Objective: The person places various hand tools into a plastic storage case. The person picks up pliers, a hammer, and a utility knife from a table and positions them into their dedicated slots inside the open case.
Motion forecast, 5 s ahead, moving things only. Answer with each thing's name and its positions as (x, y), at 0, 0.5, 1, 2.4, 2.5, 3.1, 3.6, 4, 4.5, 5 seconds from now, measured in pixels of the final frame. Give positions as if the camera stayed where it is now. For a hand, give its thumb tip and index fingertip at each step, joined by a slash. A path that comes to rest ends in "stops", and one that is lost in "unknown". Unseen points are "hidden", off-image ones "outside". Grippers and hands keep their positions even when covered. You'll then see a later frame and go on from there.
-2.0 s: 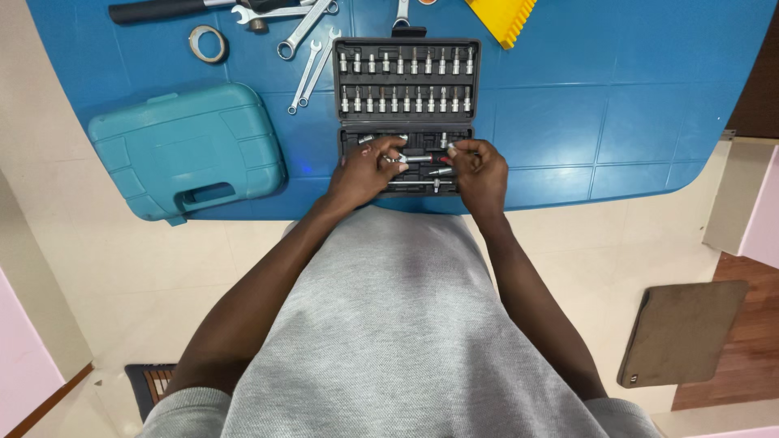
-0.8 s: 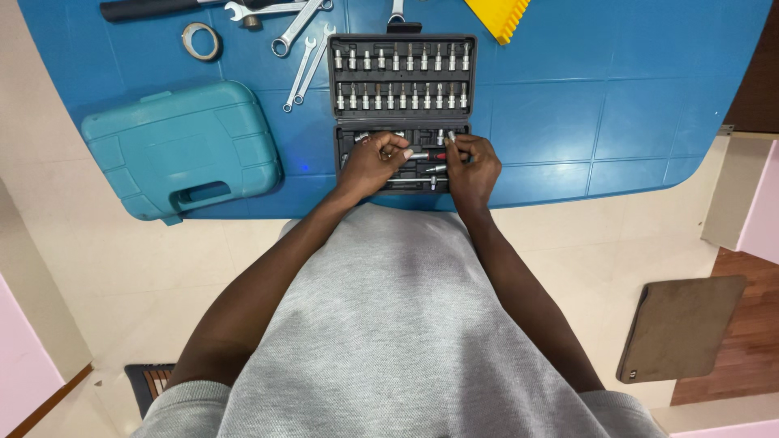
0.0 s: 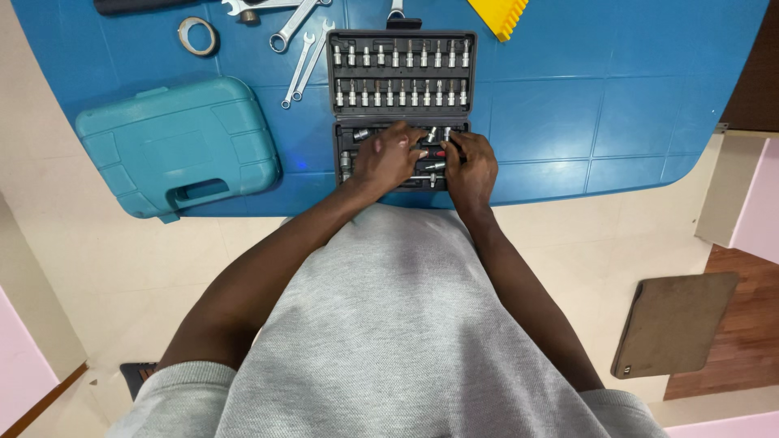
left hand: (423, 152)/(418, 137) (406, 127)/(415, 130) (428, 135)/(425, 145) (438, 132)/(425, 139) (436, 133)/(425, 137) (434, 139)/(425, 130) (402, 138)/(397, 126) (321, 147)/(312, 123) (280, 142)/(292, 121) (264, 44)/(270, 18)
right hand: (447, 143)/(452, 135) (448, 140)/(453, 133) (451, 141)/(454, 132) (449, 133)/(451, 136) (449, 133)/(450, 137) (445, 129)/(449, 137) (443, 130)/(449, 132) (333, 165)/(339, 157) (286, 153)/(288, 143) (277, 44)/(277, 15)

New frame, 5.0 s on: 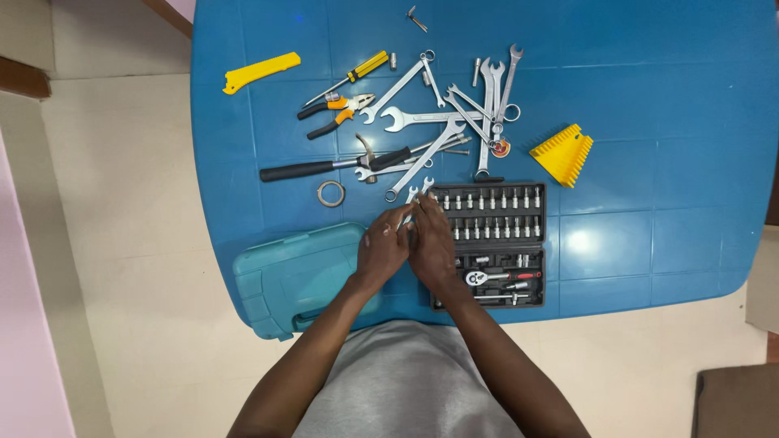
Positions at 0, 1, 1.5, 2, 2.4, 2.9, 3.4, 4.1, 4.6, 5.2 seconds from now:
small chrome socket: (393, 60) (405, 34) (429, 144) (455, 289) (479, 315) (483, 297) (481, 288) (478, 279) stops
slim chrome socket: (426, 79) (434, 64) (434, 173) (458, 301) (488, 313) (510, 271) (510, 276) (507, 273) stops
left hand: (404, 227)/(408, 207) (404, 46)/(413, 39) (429, 148)/(430, 129) (450, 298)/(452, 289) (483, 324)/(481, 311) (491, 309)/(481, 288) (486, 302)/(482, 282) (483, 292)/(477, 276) (482, 287)/(481, 285) (476, 282)/(478, 285)
right hand: (413, 226)/(414, 204) (432, 70)/(439, 57) (435, 175)/(442, 168) (455, 309)/(457, 301) (491, 321)/(492, 314) (511, 284)/(521, 281) (514, 288)/(525, 282) (508, 284)/(519, 277) (507, 286)/(518, 279) (498, 298)/(500, 287)

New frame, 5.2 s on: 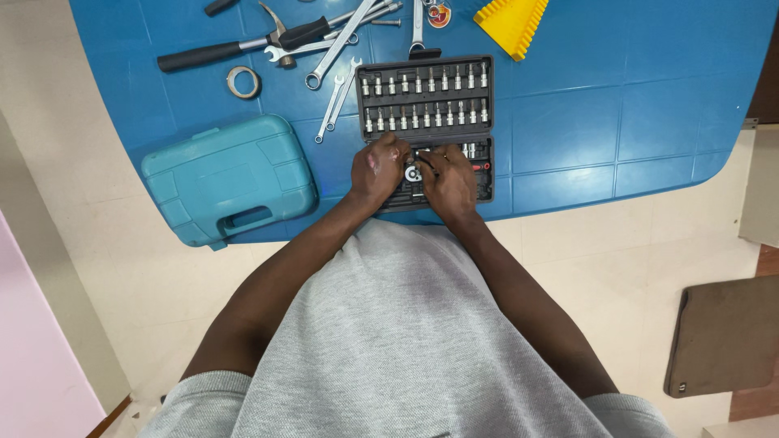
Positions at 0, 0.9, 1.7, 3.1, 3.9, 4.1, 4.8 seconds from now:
short chrome extension bar: outside outside outside outside (393, 32) (373, 97) (300, 137)
left hand: (402, 153)/(404, 156) (403, 162)/(407, 154) (358, 146)/(359, 139) outside (393, 40)/(386, 32) (368, 103)/(363, 96) (299, 147)/(296, 139)
right hand: (421, 163)/(424, 152) (414, 168)/(410, 159) (359, 154)/(359, 141) outside (396, 46)/(398, 37) (377, 104)/(375, 101) (300, 140)/(304, 138)

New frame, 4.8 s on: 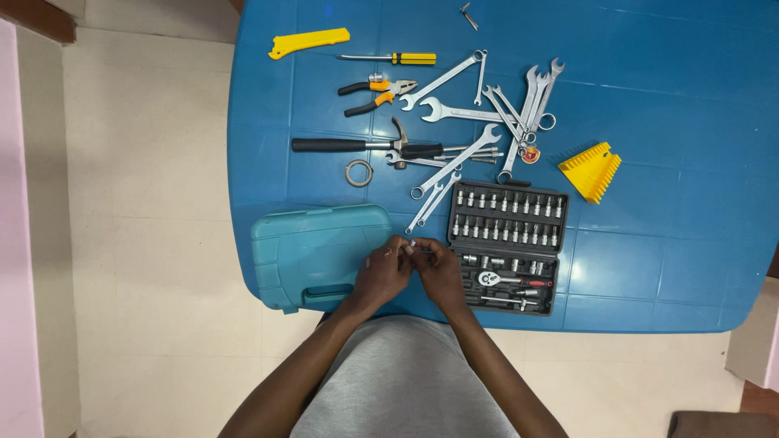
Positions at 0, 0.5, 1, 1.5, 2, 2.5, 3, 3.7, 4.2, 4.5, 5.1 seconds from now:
short chrome extension bar: (411, 246) (394, 182) (368, 70) (374, 71) (451, 241) (467, 280) (487, 296) (520, 273) (498, 289) (502, 300) (540, 290)
wide chrome socket: (376, 77) (376, 77) (380, 76) (383, 84) (452, 252) (474, 298) (508, 288) (535, 291) (524, 299) (535, 309) (573, 305)
left hand: (411, 256)/(407, 246) (397, 194)/(389, 181) (366, 68)/(361, 60) (376, 71)/(373, 65) (454, 233)/(453, 230) (471, 286)/(476, 274) (495, 308)/(497, 288) (527, 305)/(518, 278) (508, 300)/(503, 282) (496, 307)/(491, 303) (535, 315)/(540, 301)
right hand: (412, 249)/(411, 244) (396, 182)/(397, 174) (385, 75)/(387, 52) (385, 71)/(383, 57) (455, 245)/(454, 239) (474, 310)/(481, 292) (509, 302)/(503, 292) (530, 294)/(531, 289) (516, 311)/(517, 301) (527, 319)/(528, 312) (567, 305)/(569, 301)

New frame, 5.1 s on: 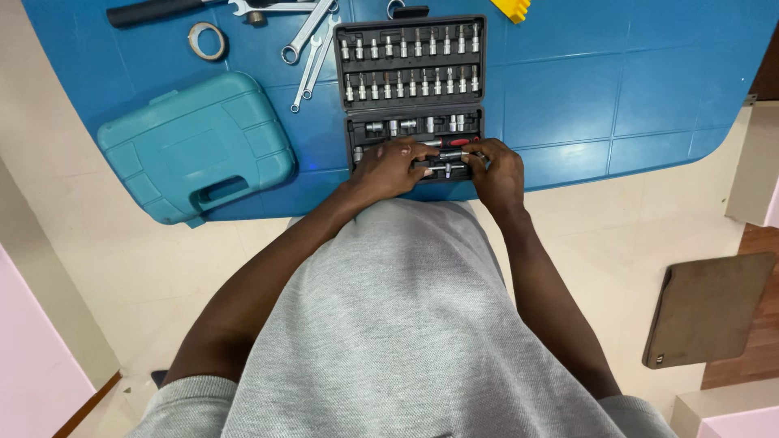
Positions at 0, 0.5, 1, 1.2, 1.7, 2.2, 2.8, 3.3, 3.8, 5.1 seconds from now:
left hand: (428, 172)/(434, 157) (424, 178)/(429, 156) (411, 164)/(412, 144) (410, 160)/(410, 141) (405, 158)/(406, 139) (406, 158)/(403, 137) (405, 155)/(402, 134) (401, 154)/(399, 133) (352, 153)/(335, 132) (354, 150)/(338, 138)
right hand: (465, 155)/(467, 151) (478, 151)/(481, 134) (472, 159)/(480, 146) (474, 158)/(479, 153) (472, 160)/(481, 154) (474, 160)/(481, 152) (474, 157)/(481, 154) (476, 156)/(481, 155) (485, 140)/(490, 147) (474, 133)/(485, 147)

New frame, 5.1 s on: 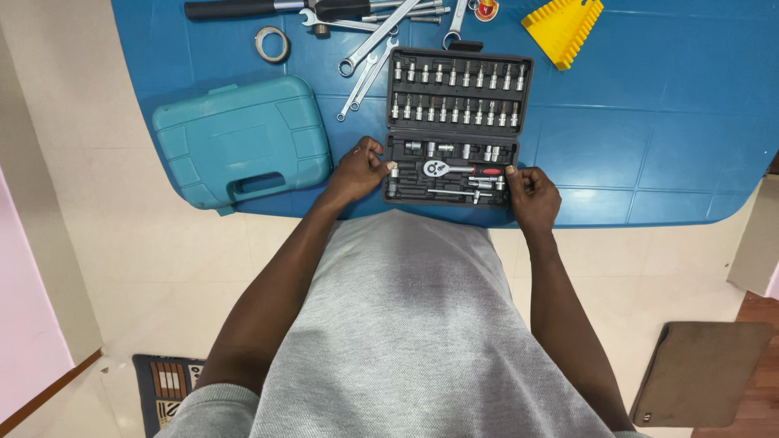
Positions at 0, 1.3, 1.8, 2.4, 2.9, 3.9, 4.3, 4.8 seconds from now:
long chrome extension bars: (419, 10) (419, 10) (419, 10) (405, 3) (411, 16) (420, 56) (403, 88) (379, 139)
left hand: (394, 166)/(379, 153) (388, 163)/(377, 157) (387, 130)/(379, 117) (380, 48)/(383, 37) (369, 12)/outside (407, 76)/(413, 75) (394, 105)/(398, 98) (371, 130)/(379, 134)
right hand: (509, 169)/(516, 182) (522, 168)/(523, 190) (477, 94)/(479, 99) (414, 10)/outside (414, 21)/(414, 1) (423, 65)/(424, 78) (405, 94)/(398, 102) (381, 145)/(377, 154)

